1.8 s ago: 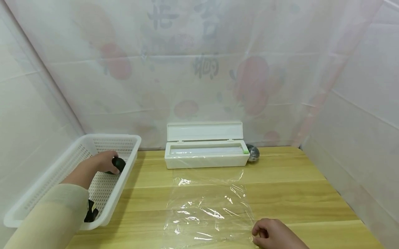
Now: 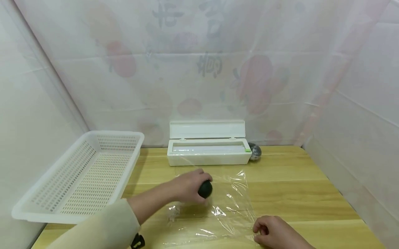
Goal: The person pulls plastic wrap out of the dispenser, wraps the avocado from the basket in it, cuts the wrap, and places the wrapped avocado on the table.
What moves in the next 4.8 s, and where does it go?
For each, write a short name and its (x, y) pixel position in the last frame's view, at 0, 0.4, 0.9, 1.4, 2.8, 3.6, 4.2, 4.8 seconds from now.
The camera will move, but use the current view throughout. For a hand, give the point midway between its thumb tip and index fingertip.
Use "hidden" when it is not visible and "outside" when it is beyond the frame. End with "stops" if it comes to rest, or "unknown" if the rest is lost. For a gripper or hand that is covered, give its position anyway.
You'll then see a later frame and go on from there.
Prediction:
dark green avocado: (203, 188) (215, 206) (215, 205) (213, 205) (210, 205) stops
clear plastic wrap sheet: (211, 207) (211, 206) (212, 206) (212, 206) (212, 203) (211, 200) (212, 195) (212, 192)
left hand: (215, 194) (228, 212) (228, 211) (227, 210) (176, 242) (173, 241) (174, 231) (176, 225)
right hand: (261, 241) (261, 241) (261, 240) (262, 240) (262, 243) (262, 243) (268, 229) (268, 220)

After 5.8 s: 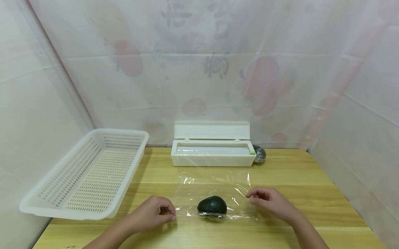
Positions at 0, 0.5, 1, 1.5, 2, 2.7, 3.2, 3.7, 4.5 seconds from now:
clear plastic wrap sheet: (214, 191) (214, 190) (214, 188) (214, 185) (214, 182) stops
left hand: (180, 221) (180, 221) (181, 214) (201, 201) (217, 206) (217, 203) (219, 203) stops
right hand: (254, 201) (221, 213) (220, 206) (217, 199) (217, 198) (221, 189) (226, 197) (233, 201) (230, 191)

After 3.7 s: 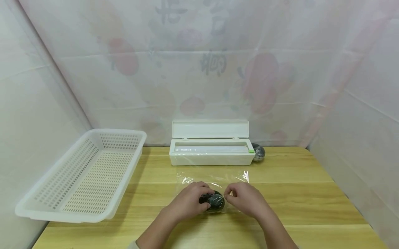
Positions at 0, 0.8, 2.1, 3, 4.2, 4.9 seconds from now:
dark green avocado: (213, 201) (212, 200) (212, 196) (211, 193) (210, 189) (211, 190)
left hand: (218, 202) (219, 201) (218, 193) (217, 195) (210, 191) (208, 178)
right hand: (232, 200) (228, 191) (219, 195) (220, 190) stops

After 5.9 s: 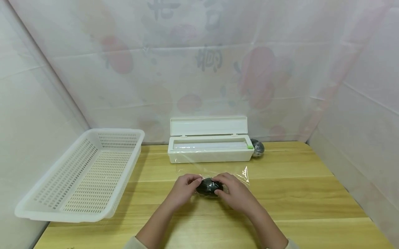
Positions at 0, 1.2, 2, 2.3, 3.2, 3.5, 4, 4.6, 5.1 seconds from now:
dark green avocado: (209, 187) (210, 187) (211, 187) (212, 186) (209, 183) (209, 182) (208, 180) (210, 178) (211, 177)
left hand: (208, 180) (217, 186) (217, 185) (218, 185) (215, 183) (213, 182) (211, 179) (217, 176) (217, 176)
right hand: (219, 187) (221, 183) (229, 180) (230, 180) (219, 184) (219, 182) (218, 179) (225, 171) (228, 172)

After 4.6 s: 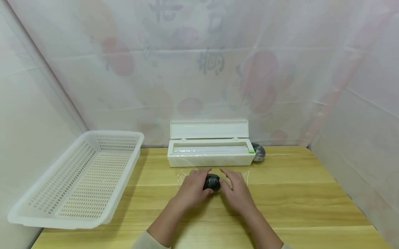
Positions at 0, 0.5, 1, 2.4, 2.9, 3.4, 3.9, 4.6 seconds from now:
dark green avocado: (210, 183) (211, 181) (212, 180) (209, 179) (209, 179) (208, 177) (209, 176) (211, 173)
left hand: (218, 181) (218, 180) (219, 179) (214, 175) (212, 178) (209, 178) (211, 174) (217, 174)
right hand: (226, 175) (229, 176) (229, 178) (216, 174) (216, 174) (216, 173) (217, 176) (227, 166)

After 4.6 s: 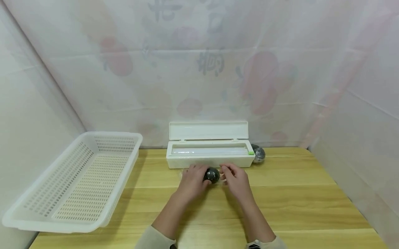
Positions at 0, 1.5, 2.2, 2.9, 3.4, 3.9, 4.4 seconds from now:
left hand: (216, 176) (216, 172) (202, 171) (200, 169) (195, 169) (215, 165) (205, 162)
right hand: (227, 167) (216, 177) (214, 177) (212, 173) stops

